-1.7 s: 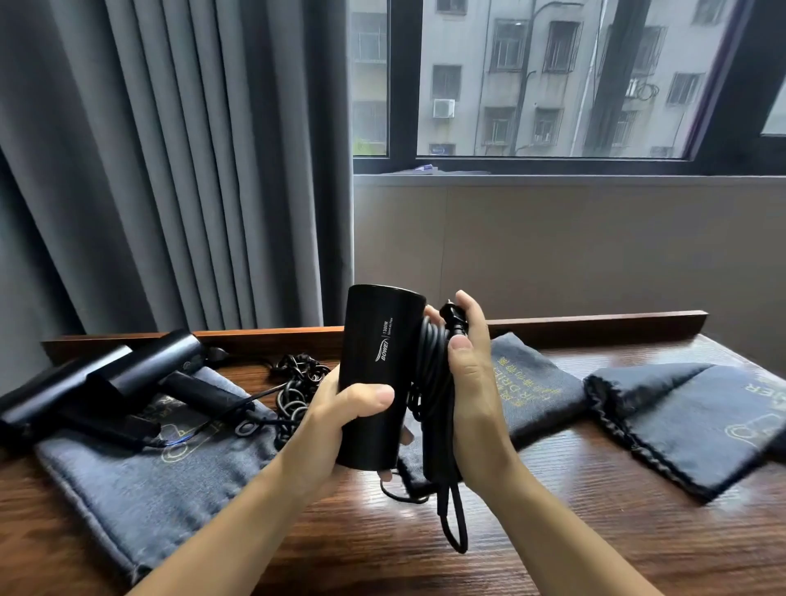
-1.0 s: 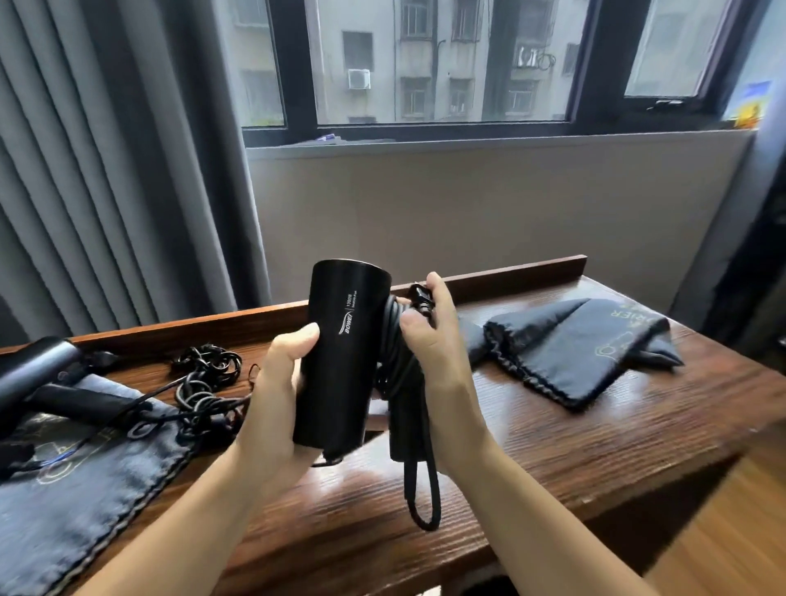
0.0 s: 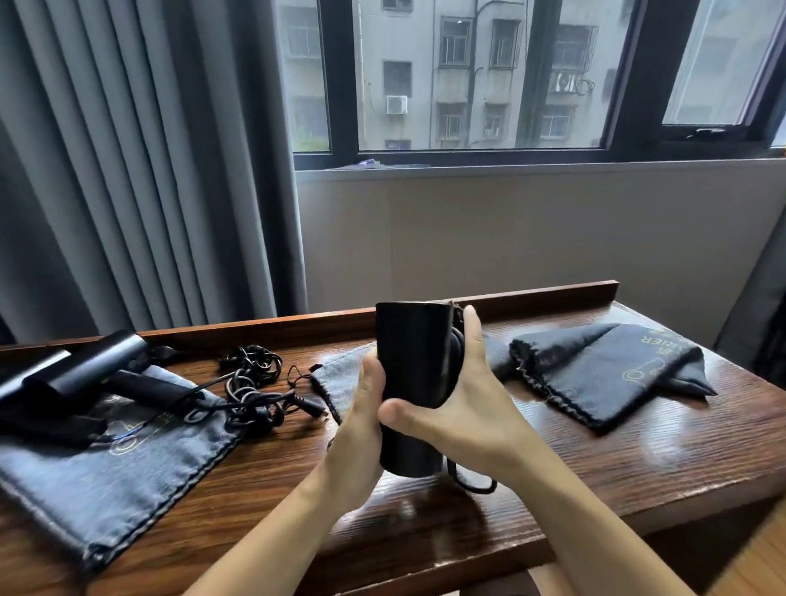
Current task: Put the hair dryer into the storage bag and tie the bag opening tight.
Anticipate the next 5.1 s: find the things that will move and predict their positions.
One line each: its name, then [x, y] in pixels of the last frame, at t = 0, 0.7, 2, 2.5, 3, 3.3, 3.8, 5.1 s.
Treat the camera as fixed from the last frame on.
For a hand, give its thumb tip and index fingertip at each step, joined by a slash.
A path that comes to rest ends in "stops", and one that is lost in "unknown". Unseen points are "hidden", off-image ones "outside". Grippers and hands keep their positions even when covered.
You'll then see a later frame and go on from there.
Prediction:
black folding hair dryer with wrapped cord: [415, 375] [491, 377] [580, 391] [478, 484] [474, 519] [494, 499] [482, 477] [480, 489]
gray drawstring storage bag: [344, 375] [344, 375] [445, 411] [433, 375] [458, 389] [424, 395] [403, 390] [402, 392]
left hand: [380, 353]/[434, 357] [325, 386]/[360, 380] [389, 440]/[389, 426] [373, 457]/[409, 379] [401, 458]/[489, 401] [406, 476]/[484, 420] [421, 465]/[454, 423] [456, 468]/[465, 468]
right hand: [378, 416]/[472, 296] [455, 419]/[535, 295] [547, 432]/[619, 293] outside/[504, 362] outside/[471, 464] [489, 588]/[527, 468] [440, 511]/[502, 449] [448, 542]/[506, 466]

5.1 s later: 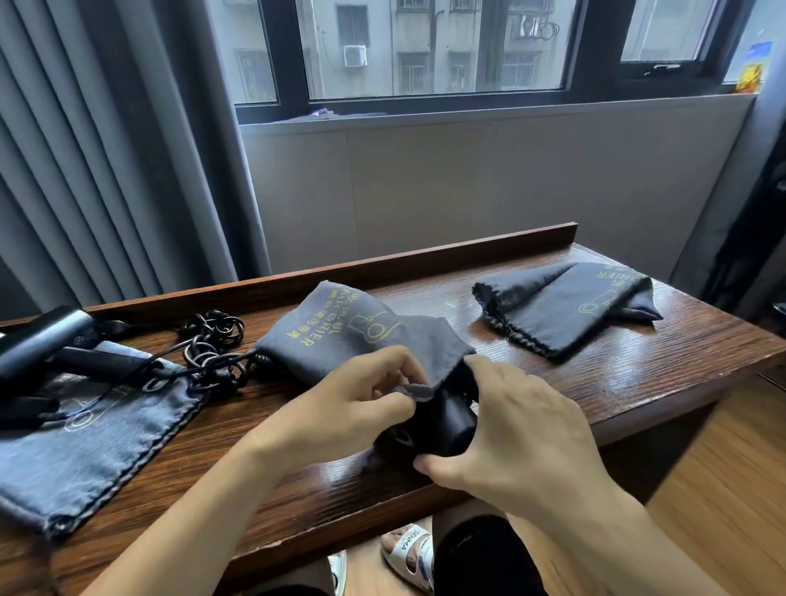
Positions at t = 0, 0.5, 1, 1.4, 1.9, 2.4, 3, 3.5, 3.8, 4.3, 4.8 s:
black folding hair dryer with wrapped cord: [440, 418] [427, 417] [432, 393] [414, 391] [388, 341] hidden hidden hidden hidden hidden hidden
gray drawstring storage bag: [359, 334] [336, 332] [358, 313] [365, 345] [375, 315] [355, 256] [327, 289] [335, 331] [337, 309] [348, 271] [349, 279]
left hand: [416, 401]/[424, 400] [432, 351]/[413, 350] [434, 354]/[427, 360] [377, 405]/[333, 389] [336, 345]/[320, 327] [267, 158]/[278, 150] [304, 157]/[305, 164] [355, 166]/[340, 166] [370, 161]/[392, 190] [319, 163]/[324, 156] [282, 215]/[268, 205]
right hand: [410, 467]/[465, 395] [456, 449]/[465, 390] [416, 401]/[435, 381] [417, 413]/[441, 406] [423, 349]/[437, 329] [402, 121]/[394, 106] [342, 131]/[343, 113] [296, 232]/[378, 172] [347, 187]/[339, 197] [380, 136]/[347, 152] [411, 141]/[374, 146]

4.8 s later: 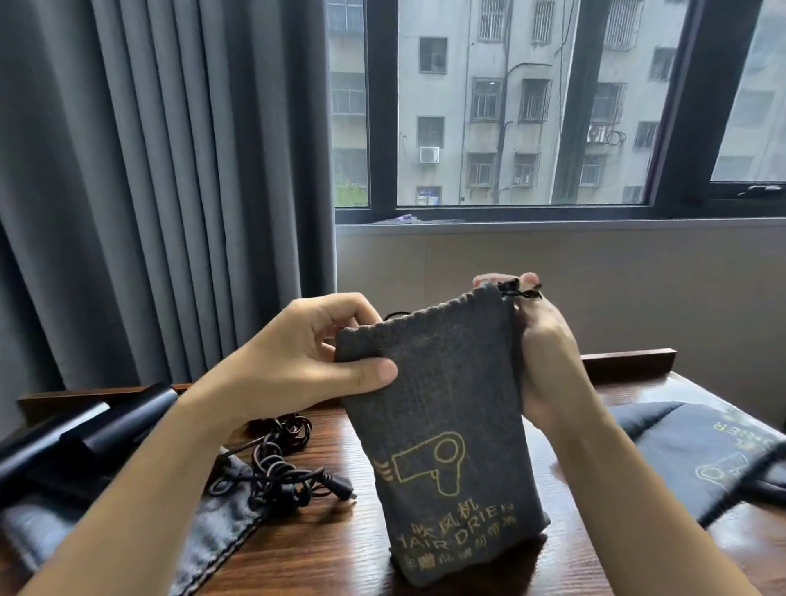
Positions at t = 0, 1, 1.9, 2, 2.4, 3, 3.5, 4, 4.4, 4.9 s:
gray drawstring storage bag: [445, 430] [470, 448] [471, 444] [470, 444] [477, 434] [466, 447] [476, 451] stops
left hand: [392, 368]/[377, 351] [407, 297]/[405, 310] [322, 270]/[358, 238] [313, 250]/[339, 232] [245, 254]/[256, 246] [463, 180]/[462, 186] [442, 183]/[479, 128] [416, 237]/[420, 252] [469, 276]/[426, 295] [491, 301]/[448, 286]
right hand: [515, 285]/[477, 287] [530, 267]/[553, 286] [567, 275]/[548, 275] [571, 265]/[547, 267] [670, 235]/[665, 247] [450, 286]/[442, 267] [457, 190]/[423, 247] [482, 182]/[450, 260] [474, 185]/[457, 261] [509, 204]/[482, 265]

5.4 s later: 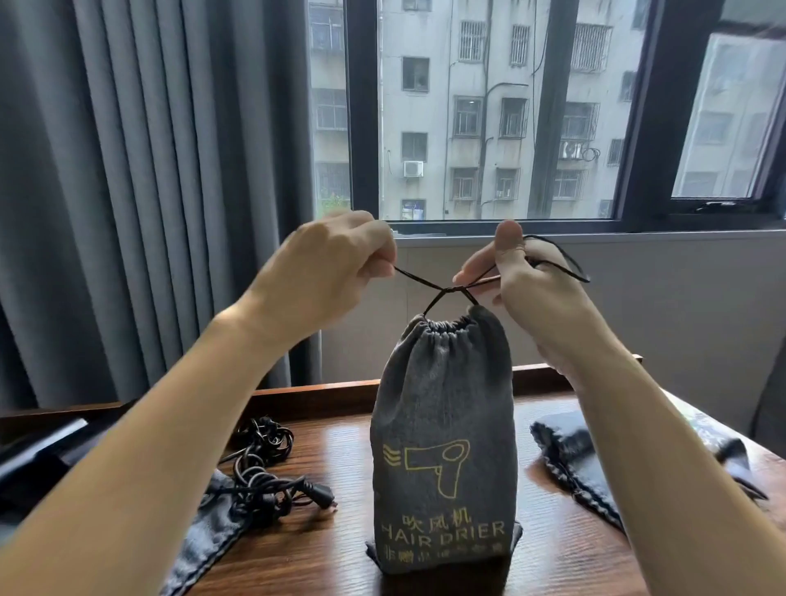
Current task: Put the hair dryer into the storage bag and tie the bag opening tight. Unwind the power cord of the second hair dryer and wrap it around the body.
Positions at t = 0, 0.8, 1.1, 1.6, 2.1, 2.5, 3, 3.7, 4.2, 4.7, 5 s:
gray drawstring storage bag: [443, 442] [439, 451] [433, 455] [485, 381] [596, 329] [601, 332] [580, 345] [574, 350] stops
left hand: [383, 263]/[384, 262] [326, 318]/[335, 335] [429, 465]/[384, 380] [488, 419]/[453, 361] [596, 356]/[568, 324] [606, 347]/[575, 326] [588, 363]/[555, 339] [556, 342]/[542, 317] [560, 356]/[512, 311] [521, 384]/[498, 350] [375, 448]/[372, 427]
right hand: [501, 219]/[468, 282] [500, 328]/[486, 361] [461, 414]/[449, 392] [487, 399]/[499, 370] [607, 341]/[614, 325] [609, 345]/[614, 331] [589, 381]/[601, 353] [598, 377]/[607, 329] [582, 379]/[597, 325] [526, 390]/[521, 350] [443, 449]/[438, 406]

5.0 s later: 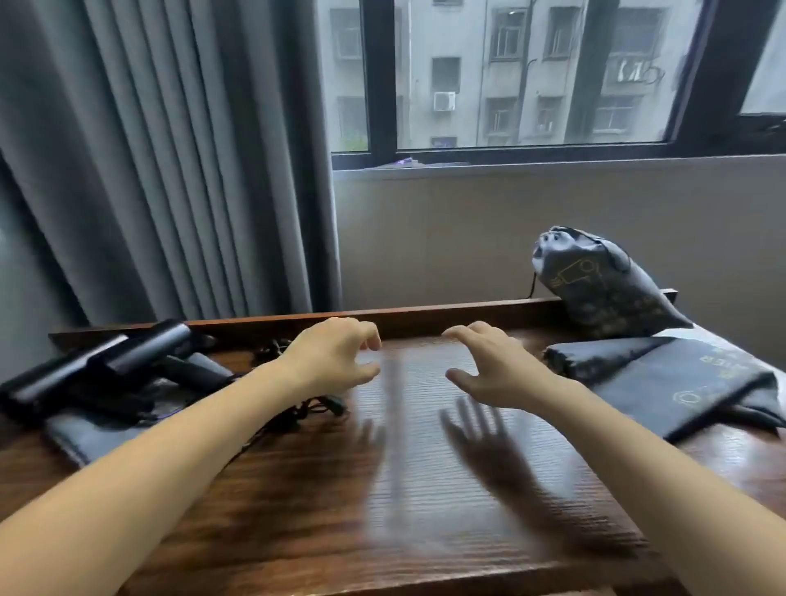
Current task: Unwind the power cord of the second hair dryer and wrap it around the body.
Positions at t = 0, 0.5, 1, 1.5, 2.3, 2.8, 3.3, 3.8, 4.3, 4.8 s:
black straight-handled hair dryer with knotted cord: [145, 353] [145, 353] [144, 354] [142, 356] [146, 189] [37, 180] [102, 152] [302, 364] [260, 402] [225, 418]
left hand: [378, 366]/[376, 348] [247, 415]/[260, 384] [148, 380]/[136, 338] [148, 383]/[120, 349] [113, 226]/[93, 145] [42, 239]/outside [118, 184]/[31, 130] [320, 385]/[269, 341] [291, 419]/[236, 360] [391, 357]/[398, 333]
right hand: [446, 370]/[444, 331] [306, 422]/[317, 400] [305, 412]/[304, 401] [297, 419]/[306, 406] [264, 349]/[252, 330] [274, 332]/[278, 336] [304, 305]/[321, 309] [454, 283]/[422, 308] [406, 368]/[420, 361] [384, 356]/[394, 366]

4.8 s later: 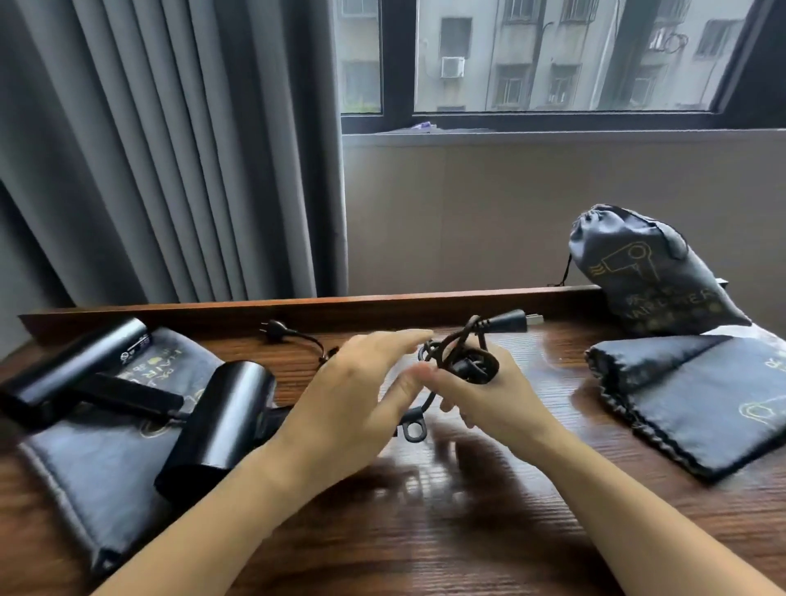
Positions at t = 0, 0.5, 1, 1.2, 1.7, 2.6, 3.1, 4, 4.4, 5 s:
black straight-handled hair dryer with knotted cord: [227, 428] [178, 445] [176, 447] [175, 449] [175, 446] [197, 437] stops
left hand: [429, 364]/[435, 331] [405, 375]/[410, 367] [392, 381]/[402, 383] [387, 381]/[396, 389] [377, 366]/[386, 368] [384, 383]/[384, 373] [397, 398]/[393, 389] [409, 389]/[414, 369] [407, 348]/[395, 313] [395, 346]/[387, 357]
right hand: [417, 360]/[427, 370] [443, 345]/[419, 372] [452, 355]/[430, 363] [444, 363]/[431, 368] [460, 334]/[460, 352] [466, 338]/[467, 331] [447, 369]/[445, 359] [458, 364]/[474, 357] [446, 362]/[466, 352] [450, 347]/[453, 331]

